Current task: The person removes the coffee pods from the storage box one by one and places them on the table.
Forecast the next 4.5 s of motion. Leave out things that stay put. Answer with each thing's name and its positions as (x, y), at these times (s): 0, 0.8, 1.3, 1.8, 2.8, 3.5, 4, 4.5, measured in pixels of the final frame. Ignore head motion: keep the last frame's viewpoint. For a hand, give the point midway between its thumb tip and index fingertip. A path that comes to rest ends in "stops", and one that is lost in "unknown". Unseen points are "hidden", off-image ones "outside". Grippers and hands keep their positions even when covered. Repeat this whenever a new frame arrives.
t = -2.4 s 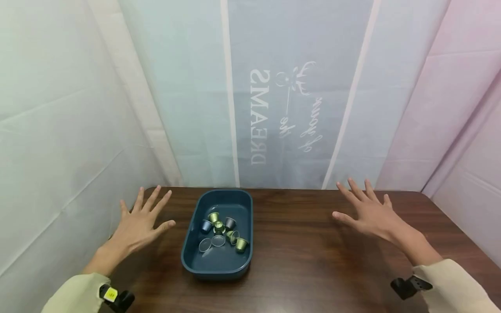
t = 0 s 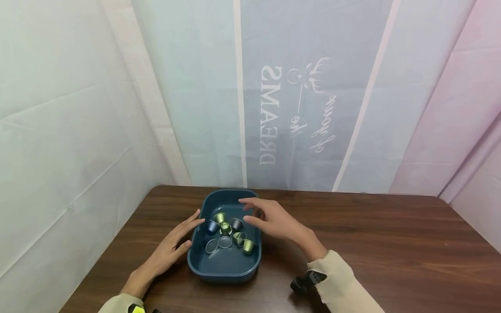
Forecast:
right hand: (244, 211) (224, 215) (219, 224) (214, 246) (214, 246) (217, 251) (214, 255) (214, 256)

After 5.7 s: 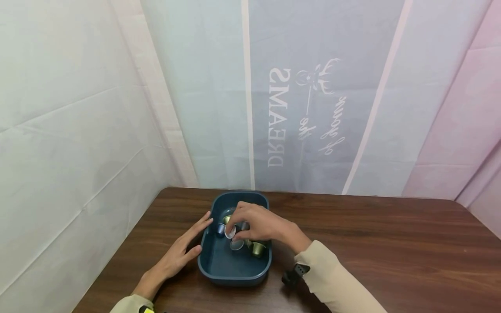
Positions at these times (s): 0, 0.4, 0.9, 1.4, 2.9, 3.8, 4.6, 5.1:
dark coffee pod with silver top: (230, 231) (240, 216) (257, 202) (279, 190) (286, 208) stops
right hand: (232, 240) (242, 224) (259, 210) (282, 197) (289, 212) stops

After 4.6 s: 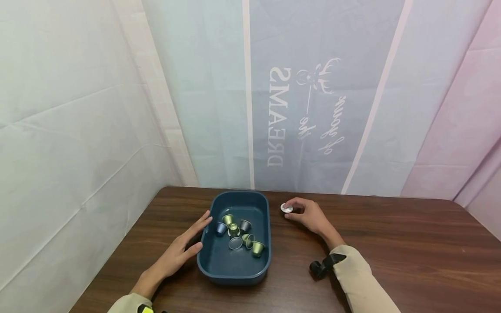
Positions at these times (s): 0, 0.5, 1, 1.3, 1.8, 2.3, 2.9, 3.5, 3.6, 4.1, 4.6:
right hand: (289, 213) (288, 213) (288, 212) (289, 210) (290, 204) (286, 195) (254, 212) (237, 227) (236, 230) (234, 241) (234, 244)

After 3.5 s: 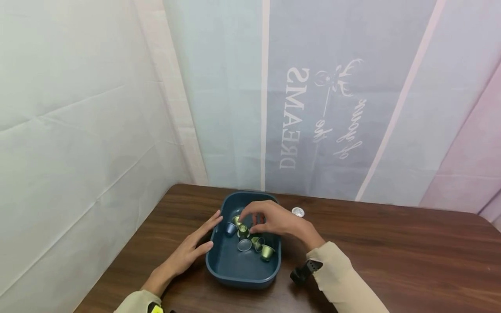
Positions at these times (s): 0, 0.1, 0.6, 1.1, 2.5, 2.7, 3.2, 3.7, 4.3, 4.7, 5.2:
dark coffee pod with silver top: (244, 245) (244, 245) (244, 245) (241, 246) (237, 236) (243, 225) (268, 209) (287, 204) (312, 208) (316, 211) (314, 215)
right hand: (247, 230) (246, 232) (244, 244) (243, 247) (239, 243) (246, 233) (272, 216) (292, 211) (316, 213) (319, 218) (318, 221)

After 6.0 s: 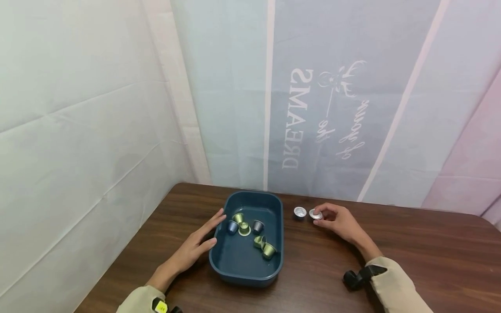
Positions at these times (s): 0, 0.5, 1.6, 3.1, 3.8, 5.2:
right hand: (320, 220) (320, 220) (319, 215) (296, 200) (262, 208) (235, 222)

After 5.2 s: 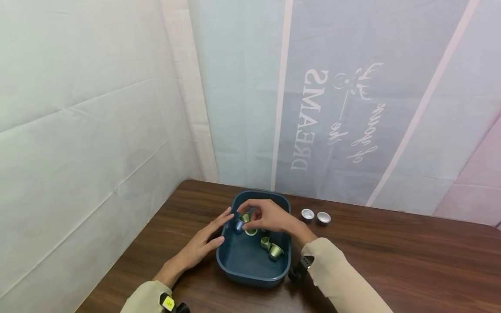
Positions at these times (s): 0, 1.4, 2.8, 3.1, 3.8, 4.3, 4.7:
blue coffee pod: (239, 225) (237, 237) (238, 243) (238, 244) (238, 241) (240, 229) (249, 222)
right hand: (243, 222) (242, 235) (238, 246) (238, 247) (241, 245) (243, 232) (253, 225)

